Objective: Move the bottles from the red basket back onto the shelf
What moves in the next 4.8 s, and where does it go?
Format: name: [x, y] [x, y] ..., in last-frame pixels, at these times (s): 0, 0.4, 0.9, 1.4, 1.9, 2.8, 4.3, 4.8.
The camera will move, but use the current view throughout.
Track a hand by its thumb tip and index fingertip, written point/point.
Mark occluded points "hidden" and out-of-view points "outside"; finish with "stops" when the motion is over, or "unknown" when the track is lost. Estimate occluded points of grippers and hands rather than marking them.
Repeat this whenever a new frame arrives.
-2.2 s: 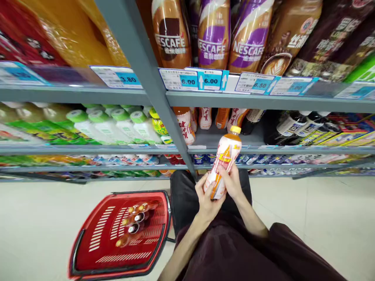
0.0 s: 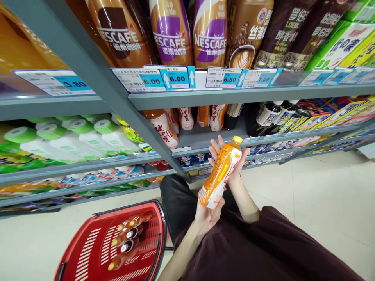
orange drink bottle with white label and yellow cap: [221, 173] [219, 173] [209, 172] [212, 128] [189, 127] [185, 128] stops
left hand: [207, 188]/[225, 191] [217, 198]/[220, 195] [206, 193]/[214, 190] [211, 197]/[215, 199] [204, 199]/[203, 199] stops
right hand: [244, 146]/[221, 135] [245, 145]/[217, 136] [205, 182]/[201, 166] [196, 140]/[205, 125] [179, 134]/[191, 112] [198, 106]/[194, 105] [188, 94]/[192, 90] unknown

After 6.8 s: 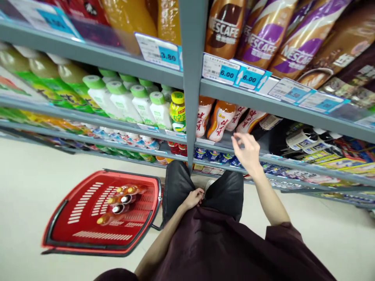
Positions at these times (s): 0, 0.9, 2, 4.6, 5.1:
orange drink bottle with white label and yellow cap: [138, 190] [138, 190] [133, 193] hidden [192, 198]
left hand: [204, 195]/[204, 194] [193, 185]/[195, 183] [138, 189]/[135, 188] unknown
right hand: [235, 138]/[233, 135] [233, 189]/[231, 188] [228, 188]/[228, 187] [179, 222]/[181, 190] [186, 216]/[189, 202]

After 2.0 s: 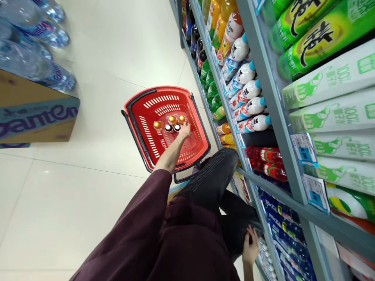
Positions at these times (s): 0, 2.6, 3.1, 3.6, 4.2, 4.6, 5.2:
orange drink bottle with white label and yellow cap: [186, 127] hidden [229, 218] [227, 197] [223, 190] stops
right hand: [248, 233]/[246, 229] [204, 223]/[226, 197] [210, 222]/[220, 212] [208, 222]/[223, 201] [208, 216]/[224, 197] stops

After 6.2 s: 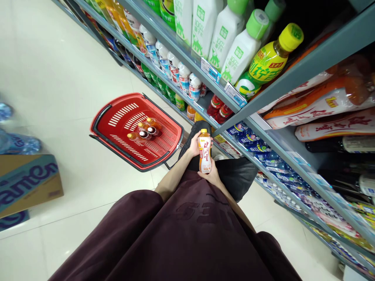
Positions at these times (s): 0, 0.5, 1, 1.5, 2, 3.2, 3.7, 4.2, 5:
orange drink bottle with white label and yellow cap: [205, 152] [205, 152] [202, 152] [201, 153] [202, 152] outside [333, 132] [322, 122] hidden
left hand: [201, 131]/[209, 134] [200, 130]/[208, 133] [197, 129]/[205, 134] [194, 129]/[204, 133] [195, 129]/[204, 135] [356, 191]/[351, 178] [282, 144]/[287, 143] [245, 149]/[246, 152] [136, 140]/[132, 136]
right hand: [198, 173]/[208, 156] [201, 172]/[209, 162] [204, 172]/[203, 165] stops

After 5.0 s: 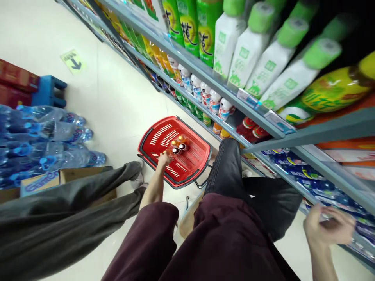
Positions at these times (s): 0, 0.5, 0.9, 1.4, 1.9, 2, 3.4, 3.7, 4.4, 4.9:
orange drink bottle with white label and yellow cap: [168, 156] [167, 153] [174, 156] [188, 163] [251, 191] [261, 199] [289, 203] [288, 203] [299, 213] [361, 254]
right hand: [315, 205]/[321, 210] [273, 209]/[275, 210] [272, 205]/[273, 207] [256, 193]/[253, 192] [234, 198]/[247, 174] [236, 200]/[248, 175] [262, 214]/[272, 198] [264, 206]/[279, 212] [291, 219]/[265, 200] [298, 236]/[290, 205]

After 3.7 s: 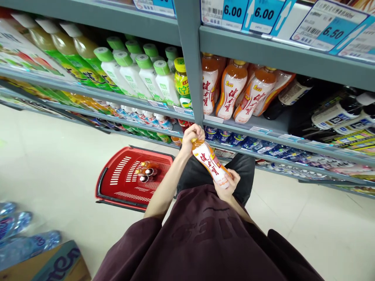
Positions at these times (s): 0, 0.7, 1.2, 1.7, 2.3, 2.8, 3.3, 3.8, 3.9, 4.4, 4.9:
orange drink bottle with white label and yellow cap: [209, 162] [213, 163] [235, 164] [271, 169] [269, 171] [270, 172] [301, 159] [272, 98] [269, 97] [268, 91] hidden
orange drink bottle with white label and yellow cap: [276, 91] [276, 91] [276, 91] [275, 92] [270, 90] [266, 89] [288, 87] hidden hidden hidden hidden
left hand: [200, 135]/[196, 135] [209, 137]/[209, 136] [243, 148]/[245, 147] [271, 117]/[271, 112] [266, 114]/[263, 109] [261, 109]/[261, 100] [266, 143]/[275, 136] [213, 181]/[218, 184] [214, 181]/[219, 184] [211, 179]/[215, 181] [180, 174]/[185, 172]
right hand: [214, 178]/[224, 175] [227, 174]/[212, 172] [227, 180]/[225, 165] [255, 170]/[258, 165] [256, 174]/[258, 171] [257, 175]/[260, 169] [279, 155]/[288, 143] [260, 99]/[274, 91] [259, 97]/[274, 88] [260, 92]/[274, 85] [262, 109]/[277, 98]

